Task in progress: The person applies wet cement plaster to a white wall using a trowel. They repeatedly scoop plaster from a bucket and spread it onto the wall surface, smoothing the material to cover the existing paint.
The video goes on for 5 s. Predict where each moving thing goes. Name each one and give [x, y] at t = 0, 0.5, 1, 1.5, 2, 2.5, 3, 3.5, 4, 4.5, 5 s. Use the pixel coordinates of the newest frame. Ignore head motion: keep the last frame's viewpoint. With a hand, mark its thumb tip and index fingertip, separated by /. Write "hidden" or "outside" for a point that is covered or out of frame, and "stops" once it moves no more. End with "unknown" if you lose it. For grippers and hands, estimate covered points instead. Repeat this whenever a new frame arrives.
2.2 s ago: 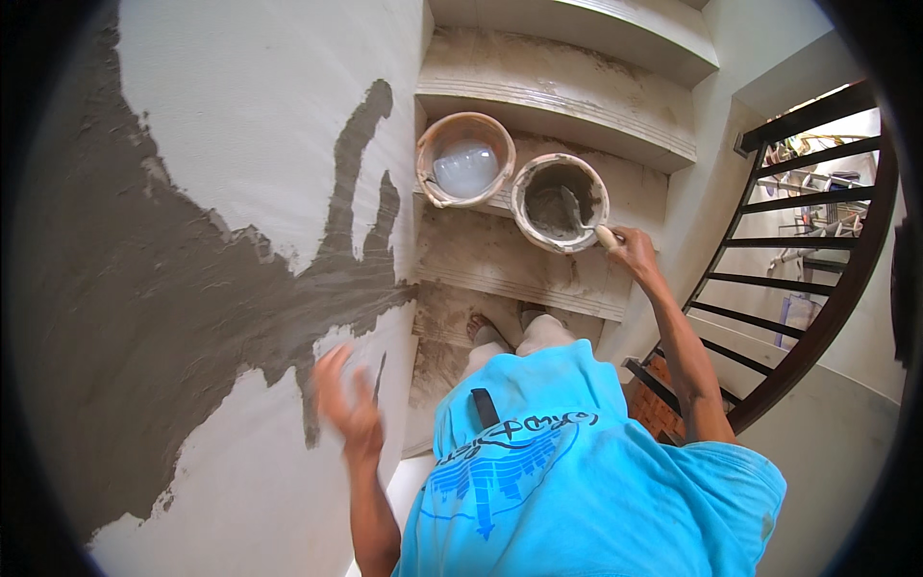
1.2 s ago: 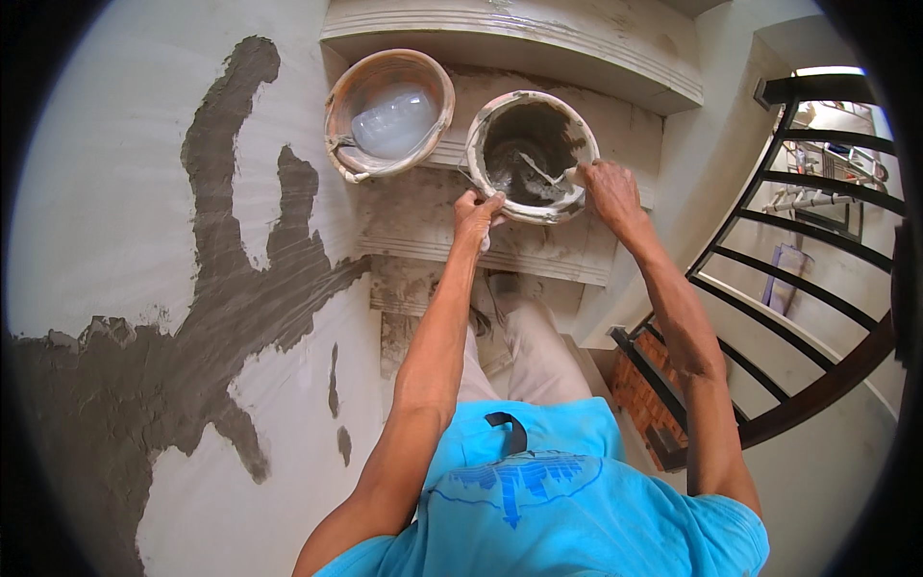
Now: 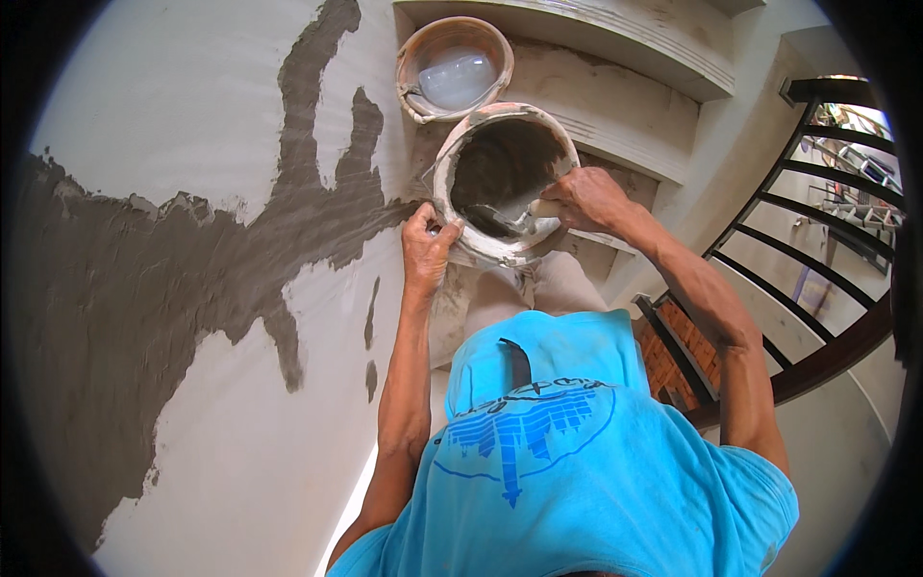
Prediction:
metal trowel with wooden handle: [519, 219] [525, 201] [435, 98] hidden hidden hidden hidden hidden hidden hidden hidden
white-rimmed bucket of cement plaster: [506, 182] [469, 195] [423, 202] [411, 205] [408, 212] [412, 202] [413, 205] [415, 212] stops
left hand: [459, 223]/[448, 226] [424, 244]/[419, 241] [395, 254]/[391, 251] [393, 255]/[388, 252] [391, 259]/[388, 255] [394, 253]/[392, 248] [395, 254]/[391, 248] [398, 255]/[395, 252] [397, 262]/[394, 260] [396, 261]/[393, 255] [399, 255]/[396, 250]
right hand: [564, 214]/[548, 198] [600, 223]/[565, 212] [539, 185]/[481, 138] unknown

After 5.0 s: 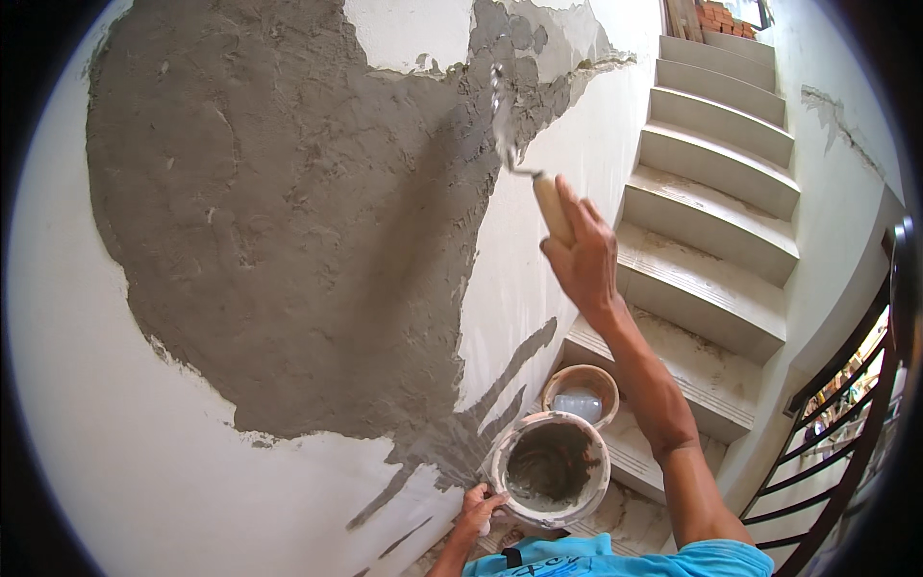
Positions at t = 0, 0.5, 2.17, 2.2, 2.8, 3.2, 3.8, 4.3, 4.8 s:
metal trowel with wooden handle: [511, 162] [502, 158] [496, 181] [499, 174] [490, 159] [475, 229] [591, 472] [576, 492] [577, 493]
right hand: [553, 234]/[560, 171] [543, 235]/[549, 173] [553, 244]/[548, 187] [553, 239]/[549, 180] [539, 234]/[539, 171] [544, 296]/[535, 238] [646, 465]/[623, 450] [609, 475]/[594, 471] [629, 481]/[606, 480]

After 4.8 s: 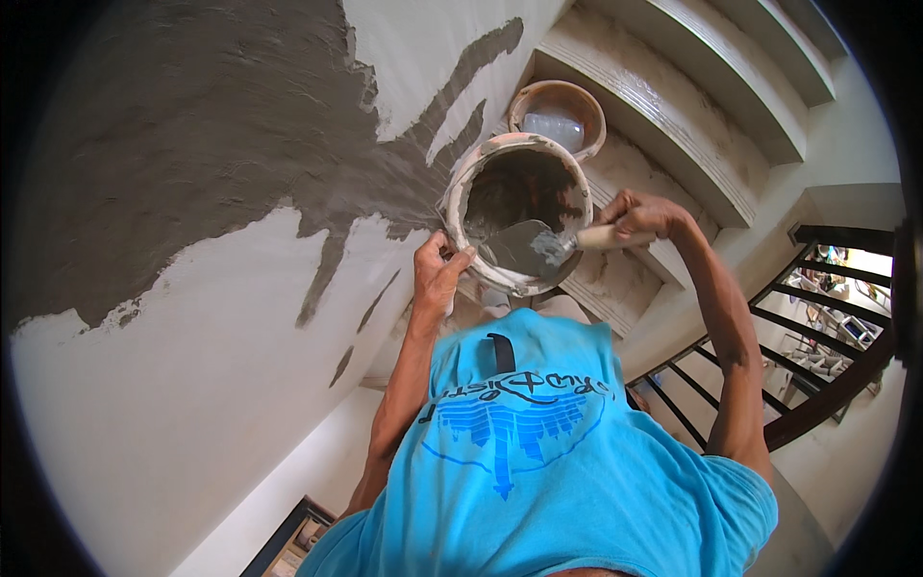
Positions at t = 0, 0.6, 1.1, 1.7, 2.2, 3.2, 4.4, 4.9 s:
metal trowel with wooden handle: [555, 247] outside hidden hidden hidden hidden hidden hidden
white-rimmed bucket of cement plaster: [518, 213] [509, 195] [505, 203] [498, 206] stops
left hand: [472, 251]/[466, 250] [458, 239]/[454, 234] [459, 245]/[452, 243] [452, 248]/[446, 248] stops
right hand: [622, 245]/[591, 234] [652, 117]/[593, 55] unknown

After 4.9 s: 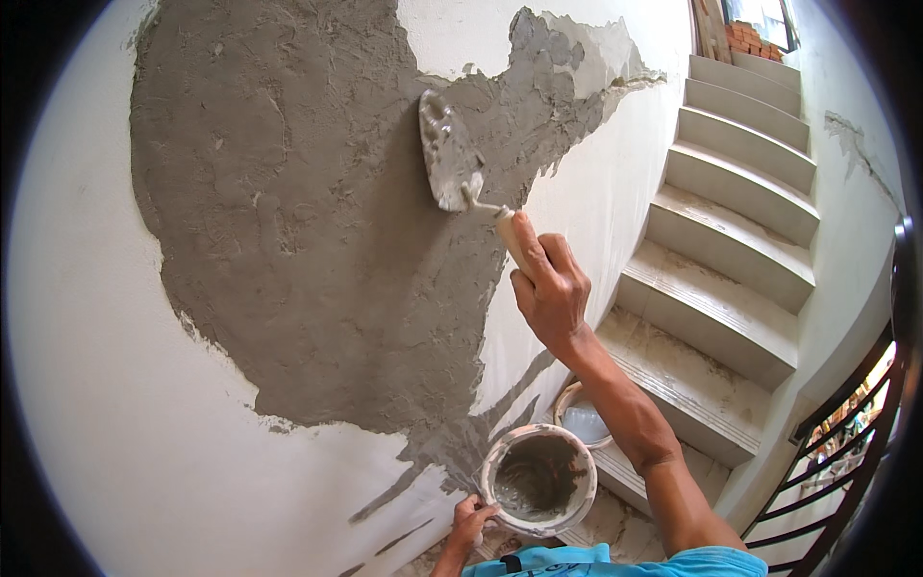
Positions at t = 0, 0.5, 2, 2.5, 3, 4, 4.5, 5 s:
metal trowel with wooden handle: [470, 195] [466, 171] [464, 147] [457, 139] [431, 210] [484, 186] [524, 147] [525, 156]
right hand: [529, 265]/[520, 215] [524, 244]/[512, 196] [534, 224]/[518, 173] [528, 219]/[518, 158] [521, 254]/[497, 210] [537, 256]/[529, 206] [557, 226]/[564, 170] [565, 237]/[569, 177]

